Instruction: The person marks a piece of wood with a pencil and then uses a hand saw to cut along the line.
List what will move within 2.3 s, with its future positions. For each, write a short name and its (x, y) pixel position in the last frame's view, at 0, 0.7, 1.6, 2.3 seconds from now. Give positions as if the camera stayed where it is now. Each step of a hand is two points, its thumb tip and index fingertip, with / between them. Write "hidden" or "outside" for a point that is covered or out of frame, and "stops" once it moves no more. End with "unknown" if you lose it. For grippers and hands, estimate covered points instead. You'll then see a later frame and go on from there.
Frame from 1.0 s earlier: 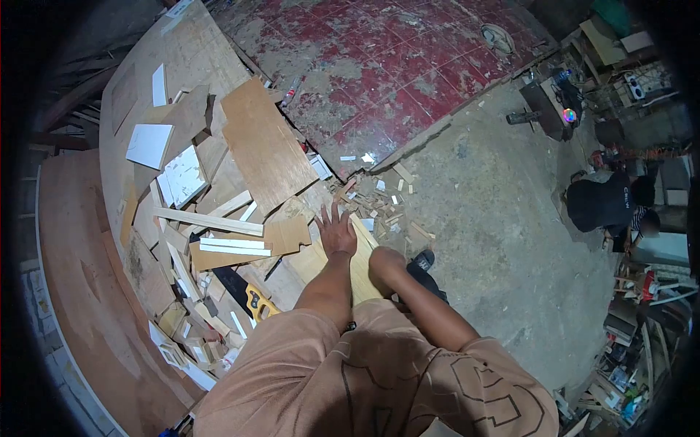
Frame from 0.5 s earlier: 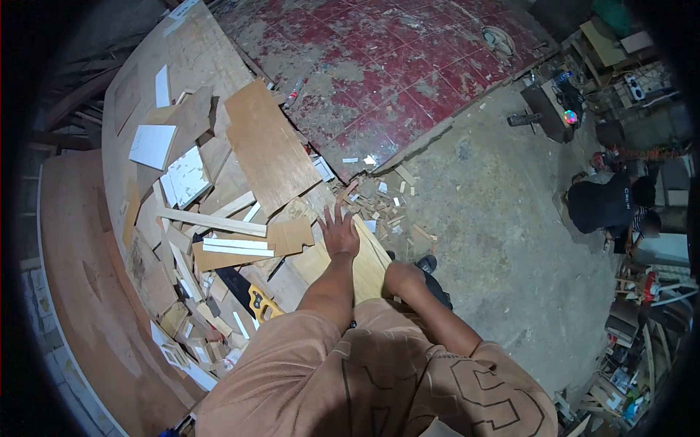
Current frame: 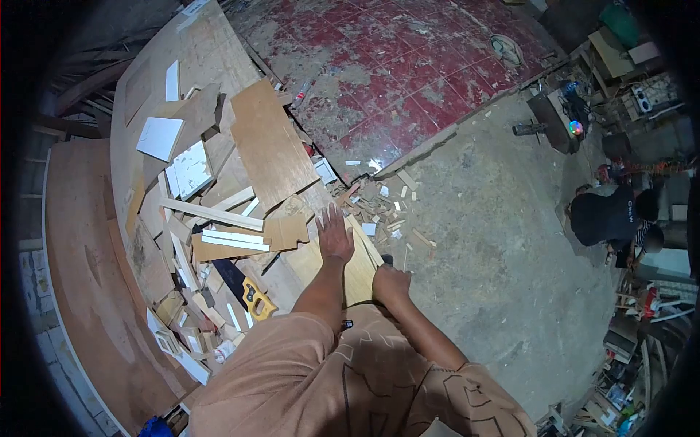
pencil: (383, 265) (373, 251) (401, 284) (400, 282)
right hand: (382, 275)/(384, 273) (372, 259)/(374, 259) (392, 288)/(394, 289) (391, 288)/(394, 290)

